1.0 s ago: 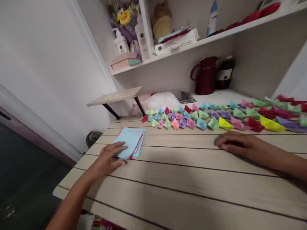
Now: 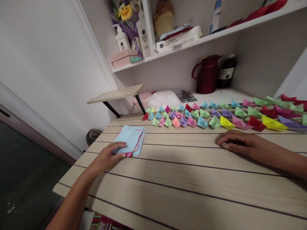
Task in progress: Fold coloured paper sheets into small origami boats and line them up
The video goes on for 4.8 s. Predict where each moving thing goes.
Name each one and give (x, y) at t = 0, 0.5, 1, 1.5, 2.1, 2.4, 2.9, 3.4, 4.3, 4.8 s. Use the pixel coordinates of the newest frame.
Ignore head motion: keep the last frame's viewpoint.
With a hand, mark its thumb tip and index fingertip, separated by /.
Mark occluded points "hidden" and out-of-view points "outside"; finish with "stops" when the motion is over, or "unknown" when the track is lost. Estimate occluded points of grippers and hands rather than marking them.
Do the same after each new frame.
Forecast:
light blue paper sheet: (128, 139) (128, 139) (128, 140) (128, 140) (129, 143) (129, 144) (130, 144) (129, 144) (127, 146) (121, 149)
left hand: (127, 154)/(128, 147) (126, 157)/(128, 149) (125, 156)/(127, 147) (124, 133)/(123, 135) (142, 133)/(137, 132) (142, 134)/(138, 130) (141, 135)/(137, 135) (141, 137)/(136, 134) (136, 134)/(133, 136) (128, 129)/(119, 136)

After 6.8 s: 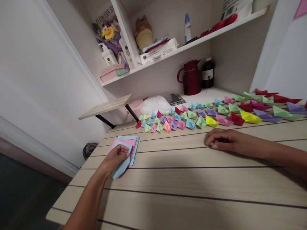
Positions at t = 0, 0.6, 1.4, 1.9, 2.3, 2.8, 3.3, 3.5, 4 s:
light blue paper sheet: (120, 165) (121, 166) (110, 160) (190, 141) (208, 168) (198, 169) stops
left hand: (131, 153)/(128, 151) (134, 149)/(128, 151) (112, 142)/(110, 145) (199, 155)/(197, 159) (196, 168)/(198, 167) (150, 143)/(148, 134) (148, 142)/(150, 130) (148, 142)/(150, 131) (148, 142)/(147, 133)
right hand: (212, 147)/(208, 147) (212, 146)/(208, 148) (211, 146)/(207, 147) (209, 152)/(201, 120) (216, 164)/(214, 164) (207, 163)/(206, 167) stops

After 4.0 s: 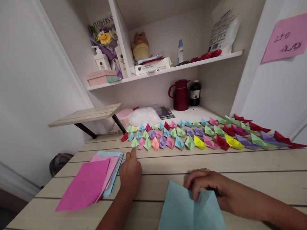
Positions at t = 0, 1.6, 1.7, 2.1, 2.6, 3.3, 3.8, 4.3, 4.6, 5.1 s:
light blue paper sheet: (191, 210) (197, 180) (193, 183) (195, 197) (197, 192) (186, 184) (183, 176) (179, 176) (179, 175) (178, 179)
right hand: (200, 203)/(197, 206) (202, 156)/(205, 160) (202, 159)/(204, 162) (201, 174)/(199, 167) (205, 164)/(208, 163) (202, 169)/(196, 144) (197, 171)/(194, 168) (196, 175)/(192, 169) (195, 177)/(191, 165) (194, 181)/(190, 168)

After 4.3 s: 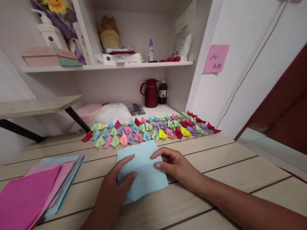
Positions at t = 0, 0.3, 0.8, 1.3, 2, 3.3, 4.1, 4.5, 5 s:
light blue paper sheet: (141, 171) (141, 169) (140, 174) (150, 169) (151, 177) (149, 171) (151, 173) (148, 169) (146, 171)
left hand: (137, 171)/(132, 158) (138, 171)/(131, 159) (136, 173)/(132, 173) (133, 171)/(128, 174) (132, 162)/(134, 162) (133, 163)/(131, 171) (119, 160)/(117, 153) (133, 179)/(146, 174) (140, 181)/(148, 175)
right hand: (156, 166)/(153, 161) (155, 168)/(152, 157) (154, 171)/(151, 161) (158, 160)/(161, 159) (157, 160)/(161, 160) (160, 156)/(162, 158) (165, 170)/(162, 177) (163, 175)/(158, 178) (163, 170)/(161, 177)

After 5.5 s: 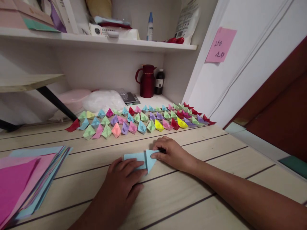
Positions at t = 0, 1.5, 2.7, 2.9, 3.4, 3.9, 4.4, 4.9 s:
light blue paper sheet: (142, 161) (142, 164) (140, 164) (136, 163) (158, 166) (157, 166) (158, 171) (156, 174)
left hand: (138, 183)/(149, 173) (144, 183)/(150, 176) (131, 168)/(130, 175) (130, 162)/(126, 176) (130, 172)/(133, 169) (146, 185)/(149, 170) (137, 185)/(146, 170) (148, 196)/(148, 177)
right hand: (151, 156)/(155, 155) (150, 162)/(154, 156) (159, 145)/(155, 150) (157, 163)/(146, 140) (157, 163)/(156, 163) (156, 155)/(150, 151) (181, 184)/(150, 158) (166, 166)/(152, 156)

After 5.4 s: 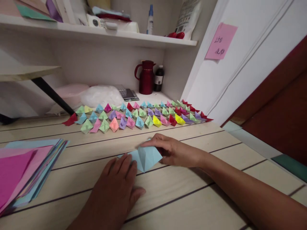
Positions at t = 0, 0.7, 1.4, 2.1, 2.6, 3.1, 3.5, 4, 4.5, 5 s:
light blue paper sheet: (143, 159) (142, 159) (144, 157) (140, 159) (140, 148) (141, 143) (144, 151) (148, 155) (167, 149) (174, 157)
left hand: (138, 187)/(137, 166) (139, 186)/(146, 169) (139, 187)/(150, 170) (144, 181)/(149, 172) (129, 161)/(131, 153) (139, 159)/(137, 159) (135, 157)/(134, 162) (140, 158)/(139, 161) (157, 146)/(153, 161) (162, 147)/(157, 165)
right hand: (162, 159)/(142, 146) (149, 157)/(148, 153) (154, 144)/(153, 138) (143, 160)/(146, 152) (145, 151)/(151, 150) (146, 149)/(155, 149) (145, 159)/(146, 135) (145, 158)/(151, 156) (168, 123)/(158, 128) (182, 116)/(164, 121)

